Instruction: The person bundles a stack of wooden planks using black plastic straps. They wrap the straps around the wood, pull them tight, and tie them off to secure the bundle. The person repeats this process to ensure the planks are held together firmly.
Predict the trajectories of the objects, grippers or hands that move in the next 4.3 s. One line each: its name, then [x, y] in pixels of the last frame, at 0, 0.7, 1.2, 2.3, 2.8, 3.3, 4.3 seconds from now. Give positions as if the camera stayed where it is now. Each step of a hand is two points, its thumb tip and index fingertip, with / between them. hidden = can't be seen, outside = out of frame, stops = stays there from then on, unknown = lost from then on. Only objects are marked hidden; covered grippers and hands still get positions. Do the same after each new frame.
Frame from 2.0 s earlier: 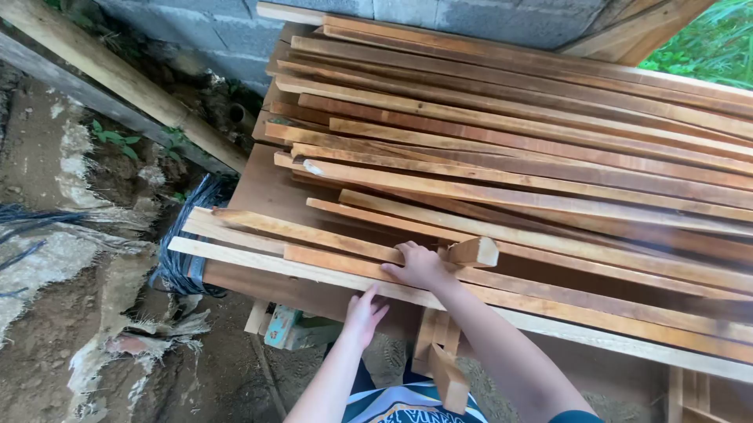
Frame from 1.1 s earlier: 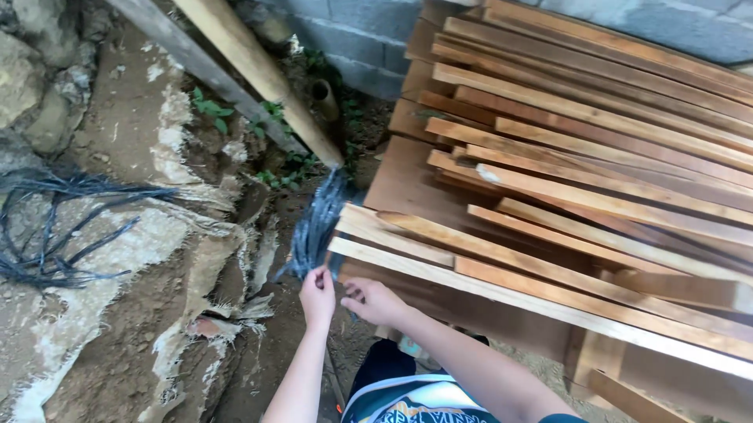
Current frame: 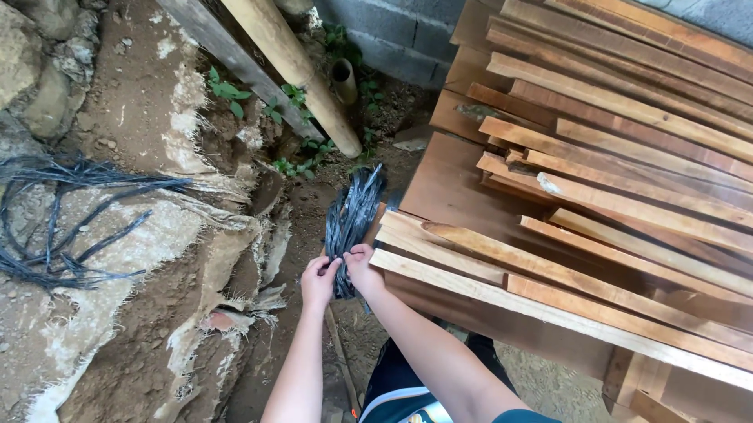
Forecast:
black plastic strap: [342, 249] [365, 256] [576, 253] [599, 305] [587, 311] [629, 331] [621, 319]
bundle of long wooden planks: [665, 333] [665, 333] [665, 333] [658, 334] [655, 329] [680, 346] [666, 346]
left hand: [341, 262]/[332, 259] [342, 261]/[334, 258] [352, 282]/[331, 275] [513, 301]/[525, 287] [515, 304]/[521, 295] [543, 323]/[544, 311] [604, 289]/[560, 310]
right hand: [346, 254]/[352, 254] [372, 272]/[360, 266] [578, 260]/[568, 243] [568, 268]/[567, 253] [579, 242]/[564, 235] [608, 295]/[596, 293] [555, 271]/[552, 278]

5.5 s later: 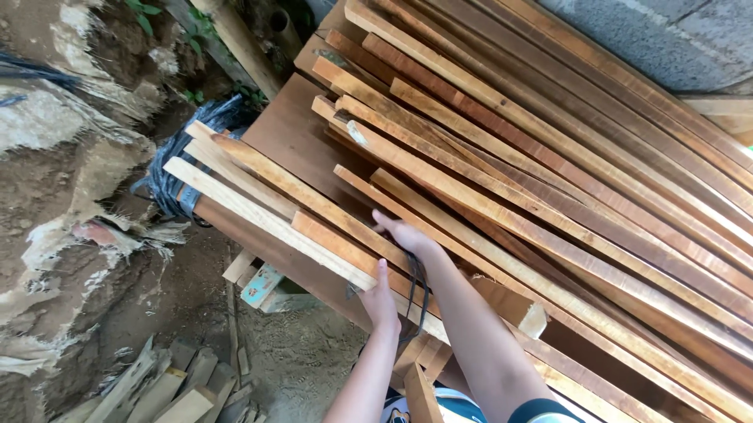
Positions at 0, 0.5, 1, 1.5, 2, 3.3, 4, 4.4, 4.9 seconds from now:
black plastic strap: [420, 294] [413, 288] [426, 301] [417, 307] [436, 320] [396, 298] [401, 266] [406, 283] [409, 279]
bundle of long wooden planks: [488, 343] [481, 338] [490, 344] [496, 366] stops
left hand: [389, 256]/[371, 273] [385, 255]/[372, 267] [383, 253]/[364, 270] [351, 291]/[356, 289] [377, 351]/[388, 341] [424, 307]/[425, 308] [430, 256]/[432, 270] [425, 233]/[419, 218] [399, 288]/[414, 261]
right hand: [375, 213]/[376, 230] [358, 222]/[366, 232] [373, 245]/[388, 255] [408, 242]/[403, 243] [442, 266]/[428, 258] [412, 285]/[402, 278] [398, 266]/[395, 262] [404, 279]/[408, 295] [409, 273]/[405, 290]

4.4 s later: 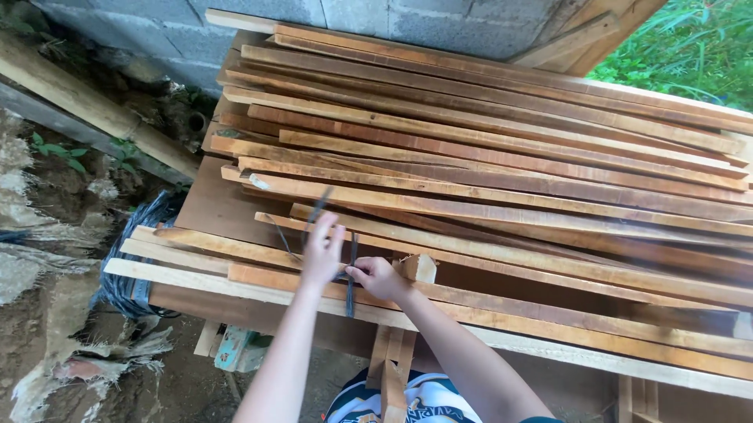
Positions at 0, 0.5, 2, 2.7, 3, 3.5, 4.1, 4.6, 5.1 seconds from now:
left hand: [343, 225]/[340, 216] [351, 281]/[356, 253] [360, 268]/[350, 290] [352, 262]/[356, 276] [359, 259]/[359, 275] [340, 262]/[351, 272] [350, 273]/[350, 284] [356, 275]/[361, 291] [355, 272]/[353, 291]
right hand: [350, 271]/[359, 282] [352, 264]/[355, 279] [361, 259]/[361, 265] [366, 250]/[366, 259] [366, 255]/[368, 262] [365, 253]/[366, 263] [366, 249]/[367, 259] [369, 242]/[359, 256] [358, 238]/[352, 249]

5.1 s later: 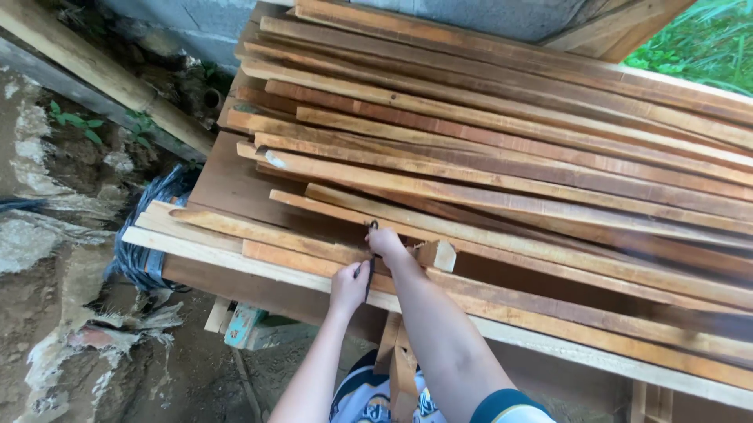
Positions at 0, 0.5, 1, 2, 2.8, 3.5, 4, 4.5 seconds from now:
black plastic strap: [371, 268] [372, 268] [369, 263] [373, 265] [376, 276] [368, 250] stops
left hand: [369, 262]/[366, 282] [369, 265]/[370, 284] [365, 259]/[371, 274] [373, 276]/[376, 293] [351, 330]/[357, 350] [331, 215]/[328, 227] [366, 259]/[364, 228] [364, 258]/[363, 254]
right hand: [372, 229]/[365, 239] [373, 241]/[376, 244] [367, 245]/[369, 247] [371, 256]/[374, 259] [378, 240]/[372, 251] [368, 242]/[370, 254] [373, 247]/[374, 259] [369, 246]/[368, 249]

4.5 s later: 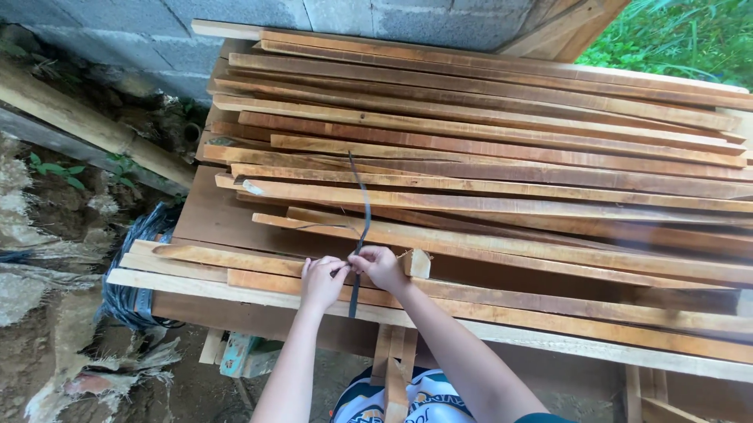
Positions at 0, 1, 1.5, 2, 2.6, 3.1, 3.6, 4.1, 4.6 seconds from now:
left hand: [348, 270]/[347, 267] [357, 268]/[355, 267] [355, 265]/[355, 264] [353, 262]/[353, 262] [341, 257]/[339, 256] [338, 234]/[329, 252] [355, 260]/[349, 263] [352, 254]/[354, 260] [352, 242]/[359, 252]
right hand: [350, 259]/[349, 262] [364, 267]/[358, 267] [368, 274]/[363, 274] [365, 269]/[368, 248] [376, 289]/[371, 289] [374, 287]/[370, 284] [373, 290]/[369, 286] [372, 291]/[369, 287] [360, 286]/[370, 288]

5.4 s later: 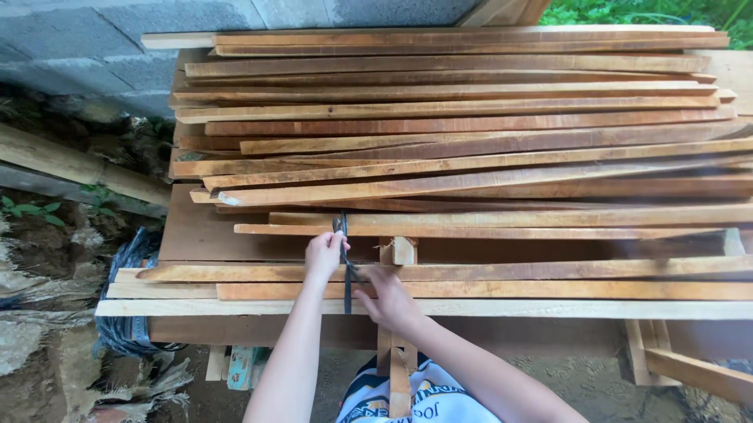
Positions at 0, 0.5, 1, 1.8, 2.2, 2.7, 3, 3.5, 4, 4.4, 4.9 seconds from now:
left hand: [341, 234]/[348, 244] [340, 250]/[337, 249] [351, 261]/[345, 261] [315, 283]/[338, 300] [314, 291]/[338, 298] [329, 287]/[334, 300] [365, 332]/[342, 299] [355, 343]/[344, 308] [352, 346]/[341, 307] [290, 342]/[297, 332] [110, 342]/[104, 336]
right hand: [354, 293]/[358, 275] [344, 249]/[343, 254] [345, 242]/[341, 250] [333, 271]/[360, 273] [333, 302]/[361, 273] [351, 308]/[352, 264] [379, 325]/[376, 287] [390, 336]/[392, 298] [388, 340]/[389, 304] [396, 297]/[411, 277] [143, 369]/[154, 351]

